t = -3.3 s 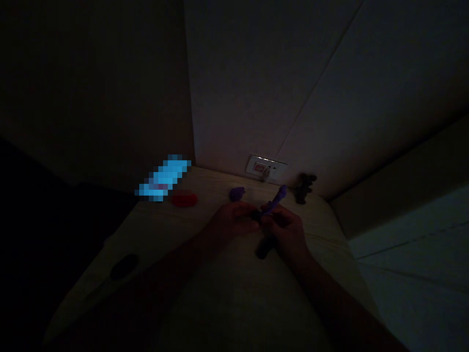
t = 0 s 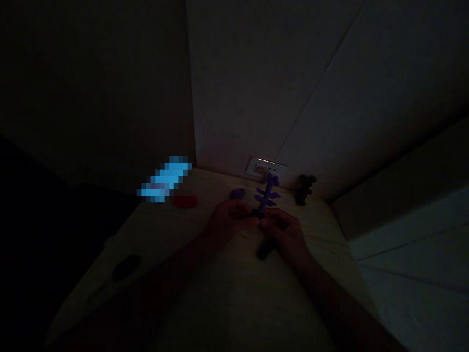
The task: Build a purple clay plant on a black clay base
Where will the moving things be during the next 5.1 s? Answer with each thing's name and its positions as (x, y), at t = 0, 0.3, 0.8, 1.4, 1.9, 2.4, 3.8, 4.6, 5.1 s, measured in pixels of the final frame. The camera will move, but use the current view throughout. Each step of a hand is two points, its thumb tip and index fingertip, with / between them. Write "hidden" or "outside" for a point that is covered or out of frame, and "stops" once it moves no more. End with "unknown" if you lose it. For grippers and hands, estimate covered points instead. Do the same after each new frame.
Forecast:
purple clay plant with black base: (266, 198) (266, 198) (263, 199) (260, 202) (249, 210) (247, 212) (246, 212) (268, 197) (268, 197)
left hand: (260, 221)/(248, 215) (260, 219)/(249, 214) (256, 214)/(247, 207) (257, 215)/(250, 207) (247, 201)/(247, 197) (248, 200)/(247, 196) (250, 201)/(249, 199) (238, 196)/(242, 198) (257, 216)/(256, 215)
right hand: (259, 220)/(261, 215) (260, 220)/(261, 215) (263, 221)/(262, 217) (262, 223)/(260, 219) (255, 233)/(254, 227) (254, 234)/(253, 226) (255, 231)/(252, 224) (263, 217)/(266, 210) (256, 221)/(267, 214)

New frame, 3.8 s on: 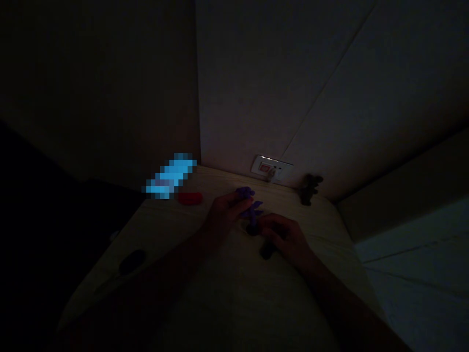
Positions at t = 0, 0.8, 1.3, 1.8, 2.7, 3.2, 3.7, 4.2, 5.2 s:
purple clay plant with black base: (251, 210) (273, 196) (273, 196) (263, 194) (266, 195) (264, 195) (265, 196) (265, 193) (285, 181)
left hand: (254, 200)/(253, 197) (243, 194)/(247, 196) (262, 214)/(261, 214) (261, 212)/(262, 212) (263, 216)/(261, 214) (262, 215)/(260, 212) (262, 215)/(260, 212) (260, 214)/(260, 209) (258, 216)/(257, 209)
right hand: (259, 229)/(256, 223) (268, 216)/(270, 209) (260, 220)/(272, 213) (263, 217)/(271, 211) (255, 223)/(266, 212) (258, 220)/(263, 210) (258, 221)/(263, 212) (259, 220)/(263, 211) (280, 197)/(280, 192)

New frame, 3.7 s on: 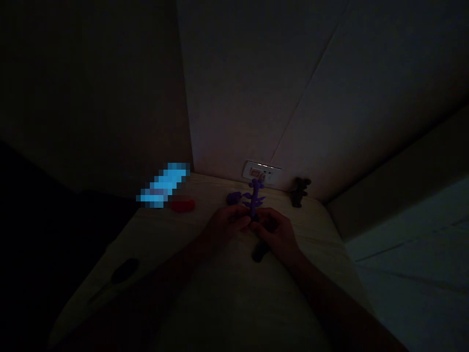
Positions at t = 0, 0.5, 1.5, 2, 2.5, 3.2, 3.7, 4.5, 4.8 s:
purple clay plant with black base: (254, 200) (255, 198) (275, 184) stops
red clay piece: (182, 206) (182, 206) (182, 206) (182, 206) (182, 206) (188, 205) (214, 209) (261, 216) (258, 211)
left hand: (252, 219)/(251, 216) (250, 218)/(251, 214) (249, 220)/(249, 213) (249, 220)/(249, 214) (247, 219)/(249, 215) (186, 206)/(184, 208) unknown
right hand: (249, 225)/(253, 216) (249, 224)/(254, 215) (271, 201)/(272, 196) (271, 199)/(271, 197) (271, 198)/(275, 194) (283, 195)/(283, 193) (283, 196)/(281, 192) (264, 213)/(261, 209) (265, 212)/(259, 210)

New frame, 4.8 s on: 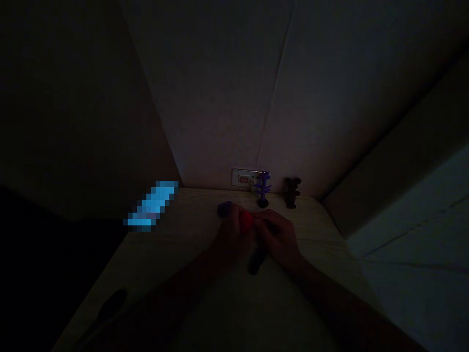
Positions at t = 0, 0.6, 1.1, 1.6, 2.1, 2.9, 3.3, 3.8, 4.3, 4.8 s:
red clay piece: (245, 221) (252, 215) (250, 222) (252, 220) (250, 223) (251, 222) (254, 225) (246, 224) (242, 222) (250, 213)
left hand: (254, 223)/(249, 216) (252, 213)/(251, 212) (251, 215)/(253, 219) (253, 212)/(252, 217) (250, 211)/(252, 223) (257, 216)/(252, 223) (256, 218)/(255, 225) (242, 208)/(243, 221) (245, 208)/(245, 220) (252, 211)/(250, 215)
right hand: (255, 220)/(250, 218) (248, 222)/(251, 212) (252, 221)/(249, 218) (252, 218)/(251, 217) (254, 221)/(255, 224) (252, 215)/(254, 217) (256, 210)/(258, 224) (249, 219)/(250, 224) (247, 220)/(250, 225) (257, 210)/(257, 215)

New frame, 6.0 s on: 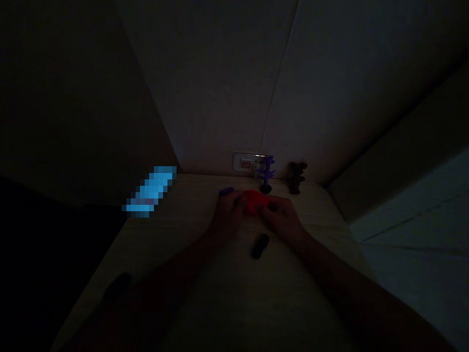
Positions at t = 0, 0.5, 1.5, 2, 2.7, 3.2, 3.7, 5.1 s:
left hand: (248, 195)/(253, 201) (253, 198)/(253, 199) (258, 199)/(256, 200) (255, 204)/(258, 208) (259, 203)/(255, 203) (256, 199)/(255, 204) stops
right hand: (253, 205)/(252, 207) (253, 203)/(254, 201) (258, 200)/(256, 199) (259, 203)/(259, 209) (253, 207)/(254, 206) (259, 203)/(260, 210) (259, 196)/(260, 207) (254, 208)/(256, 206)

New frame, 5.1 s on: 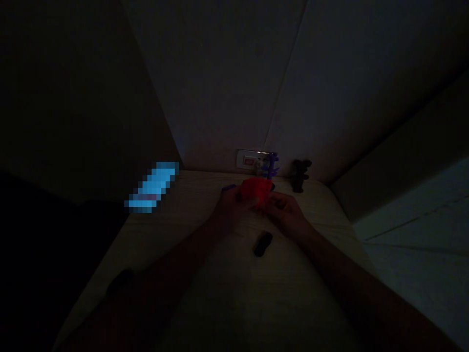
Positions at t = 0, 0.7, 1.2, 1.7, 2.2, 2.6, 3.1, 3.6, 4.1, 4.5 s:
red clay piece: (256, 192) (255, 195) (254, 198) (257, 200) (259, 200) (260, 202) (260, 200) (265, 199) (263, 197) (258, 197)
right hand: (257, 205)/(259, 204) (266, 195)/(265, 205) (258, 202)/(263, 197) (257, 206)/(260, 194) (261, 208)/(256, 199) (259, 203)/(256, 197) (260, 204)/(260, 192) (268, 194)/(267, 193) (265, 192)/(263, 191) (251, 209)/(256, 190)

